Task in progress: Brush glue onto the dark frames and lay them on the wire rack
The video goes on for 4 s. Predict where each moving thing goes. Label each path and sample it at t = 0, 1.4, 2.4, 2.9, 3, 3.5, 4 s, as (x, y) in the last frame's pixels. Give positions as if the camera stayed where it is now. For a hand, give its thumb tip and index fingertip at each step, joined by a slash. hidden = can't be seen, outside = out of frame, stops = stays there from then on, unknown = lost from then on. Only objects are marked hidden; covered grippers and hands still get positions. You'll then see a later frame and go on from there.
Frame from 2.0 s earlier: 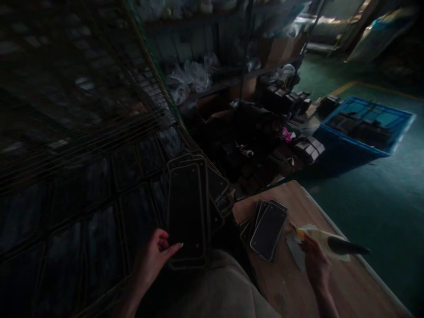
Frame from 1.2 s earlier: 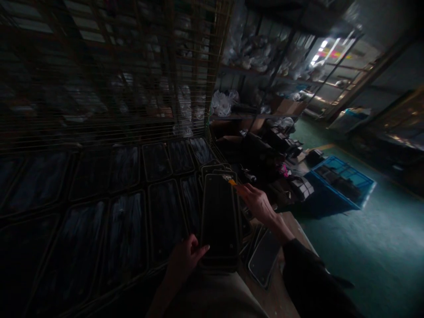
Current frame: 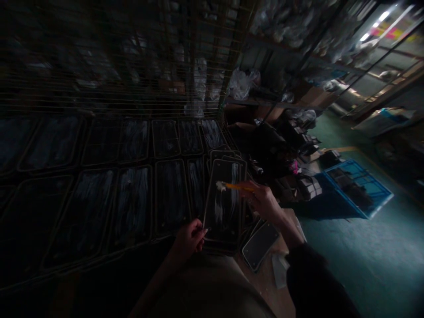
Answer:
yellow-handled glue brush: (235, 186) (243, 171) (242, 244) (256, 225) (258, 207) (247, 178) (234, 196)
right hand: (244, 191)/(237, 187) (249, 177)/(243, 172) (259, 253)/(247, 244) (271, 226)/(263, 219) (271, 213)/(264, 206) (254, 184)/(248, 180) (243, 201)/(236, 197)

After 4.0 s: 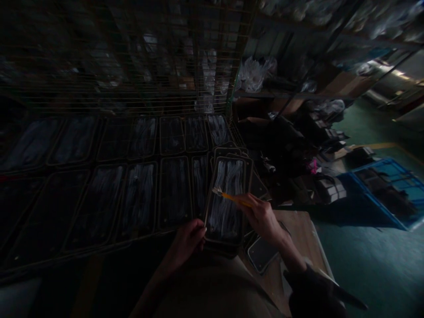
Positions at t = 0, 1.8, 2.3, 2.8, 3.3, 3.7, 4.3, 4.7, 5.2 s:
yellow-handled glue brush: (232, 198) hidden hidden (250, 190) (243, 184) (238, 186) (229, 252) (235, 174) (217, 228)
dark rectangular frame panel: (226, 199) (131, 125) (113, 136) stops
dark rectangular frame panel: hidden (168, 189) (168, 189) (168, 189) (168, 189) (202, 224) (198, 224) (199, 223) (187, 217)
left hand: (207, 229)/(205, 234) (76, 124)/(81, 115) (83, 147)/(85, 149) (93, 158)/(93, 161) (200, 230)/(195, 234) (204, 236)/(199, 241) (204, 237)/(199, 242) (204, 236)/(198, 242) (201, 234)/(198, 239)

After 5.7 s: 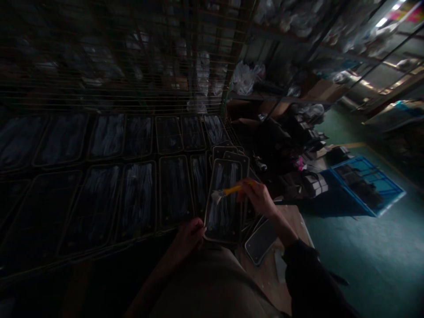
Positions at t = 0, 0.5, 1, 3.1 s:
yellow-handled glue brush: (231, 190) (236, 174) (241, 183) (231, 177)
dark rectangular frame panel: (223, 200) (228, 197) (233, 198) (229, 194)
left hand: (207, 228)/(203, 234) (209, 226)/(206, 233) (212, 227)/(210, 234) (213, 222)/(212, 216)

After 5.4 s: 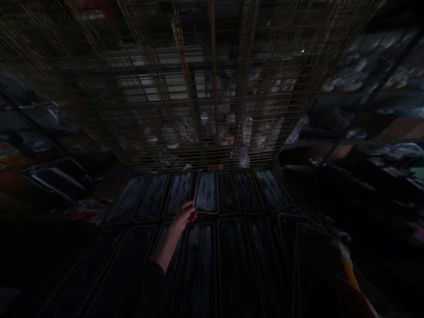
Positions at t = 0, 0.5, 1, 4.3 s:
yellow-handled glue brush: hidden (349, 269) (372, 286) outside

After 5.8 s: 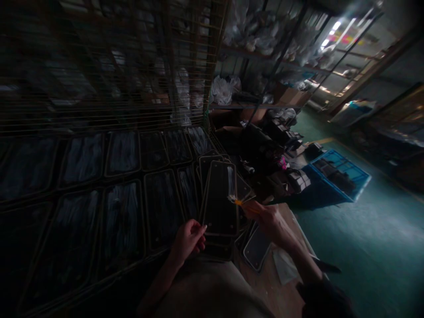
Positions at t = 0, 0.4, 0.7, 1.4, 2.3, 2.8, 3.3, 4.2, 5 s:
yellow-handled glue brush: (240, 203) (234, 216) (229, 169) (226, 224) (238, 215) (235, 220) (258, 213) (248, 169) (250, 209)
right hand: (247, 207)/(241, 202) (243, 212)/(236, 211) (235, 169)/(231, 168) (238, 223)/(230, 221) (249, 224)/(241, 220) (246, 226)/(238, 223) (269, 216)/(261, 212) (252, 173)/(247, 170) (264, 208)/(257, 207)

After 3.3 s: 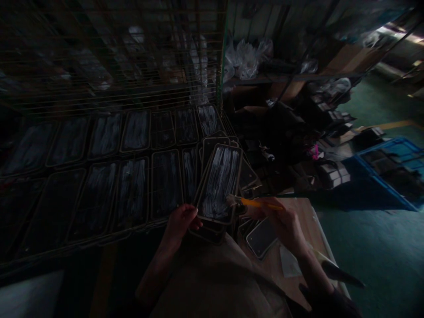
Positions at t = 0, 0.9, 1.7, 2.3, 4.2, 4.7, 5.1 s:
yellow-handled glue brush: (252, 203) (251, 152) (240, 198) (289, 187) hidden (238, 179) (231, 162)
dark rectangular frame panel: (220, 183) (219, 186) (221, 183) (221, 176) outside hidden hidden
left hand: (198, 209)/(196, 211) (201, 210)/(198, 205) (203, 209)/(198, 206) (195, 189)/(194, 184) unknown
right hand: (263, 209)/(256, 203) (254, 157)/(250, 153) (257, 199)/(251, 197) (288, 205)/(288, 192) unknown

